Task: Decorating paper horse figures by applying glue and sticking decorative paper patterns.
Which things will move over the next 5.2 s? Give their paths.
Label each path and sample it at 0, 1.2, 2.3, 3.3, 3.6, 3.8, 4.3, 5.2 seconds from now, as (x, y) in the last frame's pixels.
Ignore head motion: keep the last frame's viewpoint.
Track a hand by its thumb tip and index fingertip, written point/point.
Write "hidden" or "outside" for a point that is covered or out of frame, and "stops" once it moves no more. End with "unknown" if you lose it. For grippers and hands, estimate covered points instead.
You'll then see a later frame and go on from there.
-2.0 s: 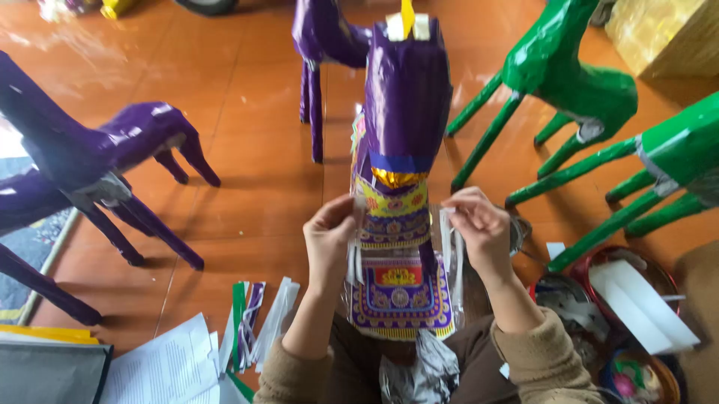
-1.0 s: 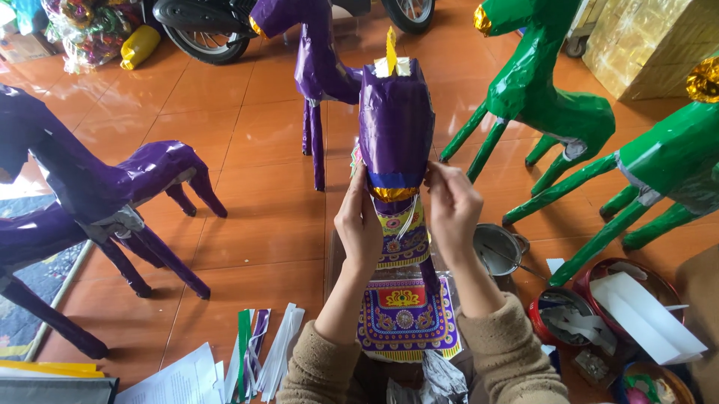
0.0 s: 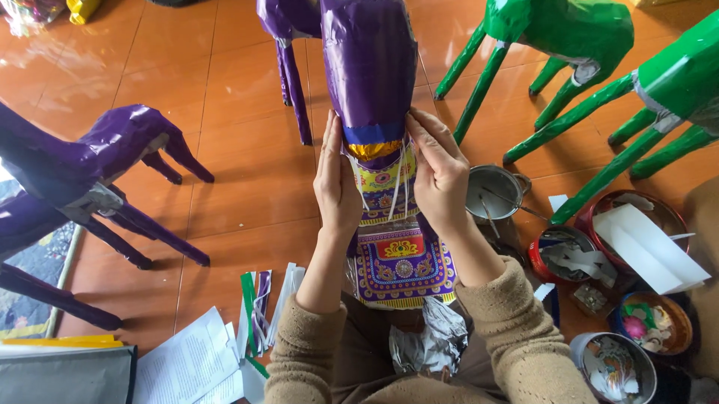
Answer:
white paper tassel: (400, 185) (402, 175) (362, 186) stops
small paper flower cutout: hidden hidden hidden hidden (621, 299) (546, 298) (503, 285) (469, 280)
left hand: (338, 153)/(335, 120) (337, 157)/(336, 123) (409, 267)/(412, 264) (438, 267)/(444, 278) (471, 286)/(473, 277) (538, 308)/(539, 290) (505, 288)/(505, 289) (471, 286)/(472, 283)
right hand: (420, 134)/(404, 116) (425, 141)/(406, 122) (660, 364)/(655, 350) (645, 325)/(651, 319) (623, 302)/(624, 297) (549, 297)/(548, 295) (649, 344)/(643, 335) (569, 254)/(564, 252)

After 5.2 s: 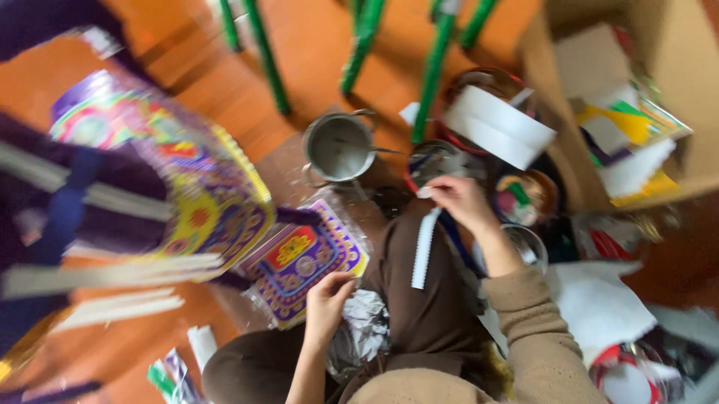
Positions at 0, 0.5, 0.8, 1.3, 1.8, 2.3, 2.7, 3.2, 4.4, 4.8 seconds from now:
small paper flower cutout: (351, 277) (298, 301) (292, 299) (261, 279) (252, 294) (240, 308) outside outside hidden hidden
small paper flower cutout: (425, 192) (320, 168) (315, 168) (259, 279) (247, 304) (240, 312) (149, 255) outside outside hidden
left hand: (355, 283)/(355, 279) (299, 303)/(301, 301) (294, 305)/(297, 302) (263, 278)/(262, 268) (252, 301)/(251, 284) (242, 316)/(239, 300) (13, 395)/outside outside outside (154, 327)/(127, 314)
right hand: (429, 191)/(425, 190) (325, 168)/(320, 169) (320, 172)/(318, 176) (269, 265)/(259, 268) (265, 304)/(248, 313) (253, 318)/(243, 322) (159, 259)/(154, 264) outside (25, 301)/outside (356, 216)/(357, 208)

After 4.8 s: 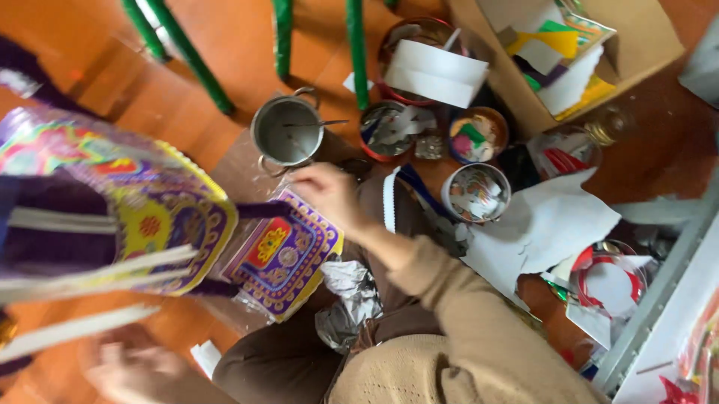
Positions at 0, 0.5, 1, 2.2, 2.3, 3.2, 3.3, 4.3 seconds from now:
paper eye cutout: hidden hidden hidden hidden hidden (357, 191) (314, 248) (110, 366)
paper eye cutout: hidden hidden hidden hidden hidden (361, 191) (319, 244) (206, 241)
left hand: (123, 344)/(91, 338) (239, 280)/(238, 273) (247, 274)/(249, 268) (251, 277)/(254, 272) (251, 277)/(254, 271) (323, 246)/(335, 250) (309, 246)/(314, 237) (112, 364)/(107, 361)
right hand: (293, 187)/(292, 179) (483, 149)/(485, 144) (484, 135)/(482, 139) (480, 141)/(477, 144) (477, 144)/(476, 149) (358, 214)/(355, 209) (311, 258)/(309, 250) (194, 280)/(167, 262)

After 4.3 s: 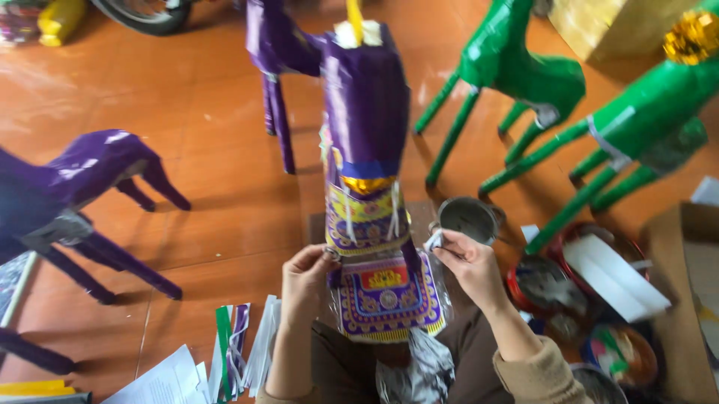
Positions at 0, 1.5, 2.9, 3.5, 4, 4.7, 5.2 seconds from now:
paper eye cutout: (331, 254) (331, 127) hidden hidden hidden (334, 126) (334, 126)
paper eye cutout: (434, 240) (403, 113) stops
thin glue brush: hidden hidden hidden (452, 247) (449, 218) (434, 105) (452, 158)
left hand: (334, 254)/(332, 250) (318, 136)/(321, 118) (314, 263)/(318, 254) (328, 290)/(333, 285) (369, 253)/(379, 247) (377, 226)/(380, 194) (369, 223)/(377, 197)
right hand: (435, 252)/(434, 231) (416, 112)/(413, 107) (460, 255)/(467, 251) (452, 275)/(449, 268) (478, 201)/(465, 201) (499, 118)/(488, 107) (522, 160)/(507, 151)

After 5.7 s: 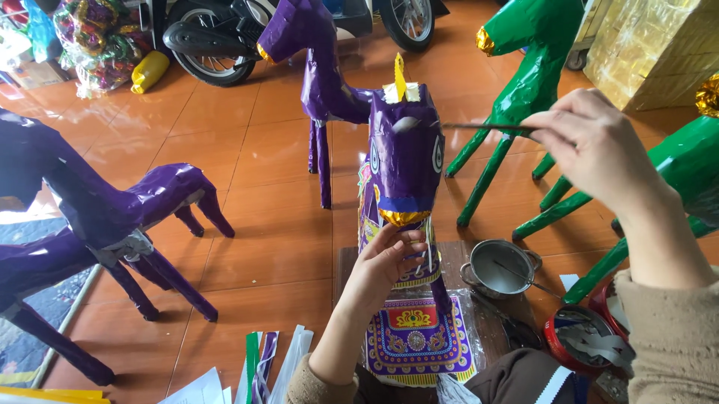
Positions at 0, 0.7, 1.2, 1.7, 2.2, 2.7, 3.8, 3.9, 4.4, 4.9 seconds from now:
thin glue brush: (477, 127) (471, 120) (508, 170) (515, 303) (506, 291) stops
white jagged paper forelock: hidden hidden hidden hidden hidden hidden outside (576, 380) (498, 355) (497, 355)
left hand: (402, 245)/(410, 222) (395, 246)/(401, 230) (392, 256)/(401, 231) (393, 308)/(407, 306) (444, 324)/(457, 334) (445, 331)/(457, 339) (485, 356)/(488, 352) (507, 366)/(509, 357) (493, 343)/(490, 341) (494, 356)/(493, 351)
right hand: (537, 132)/(526, 118) (556, 127)/(534, 131) (538, 211)/(531, 206) (539, 304)/(537, 290) outside outside outside/(626, 397) (579, 376)/(577, 362) (501, 358)/(504, 336) (558, 384)/(554, 377)

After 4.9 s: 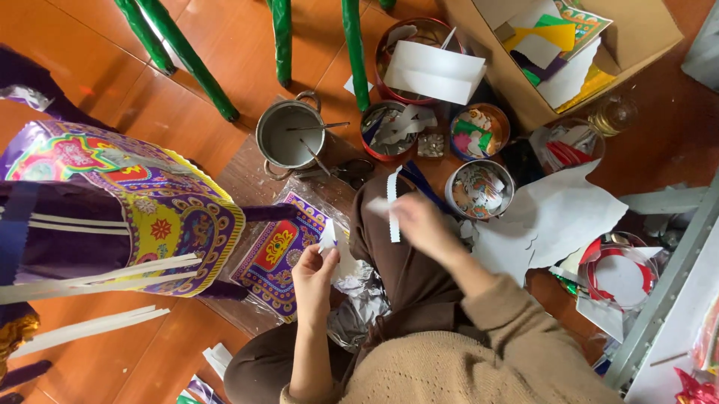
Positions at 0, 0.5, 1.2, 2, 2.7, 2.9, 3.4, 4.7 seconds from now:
white jagged paper forelock: (335, 249) (321, 245) outside outside outside outside outside outside
left hand: (333, 254)/(330, 249) (322, 252)/(313, 244) outside outside outside outside outside outside
right hand: (392, 214)/(386, 211) (350, 220)/(339, 208) outside outside outside outside outside outside

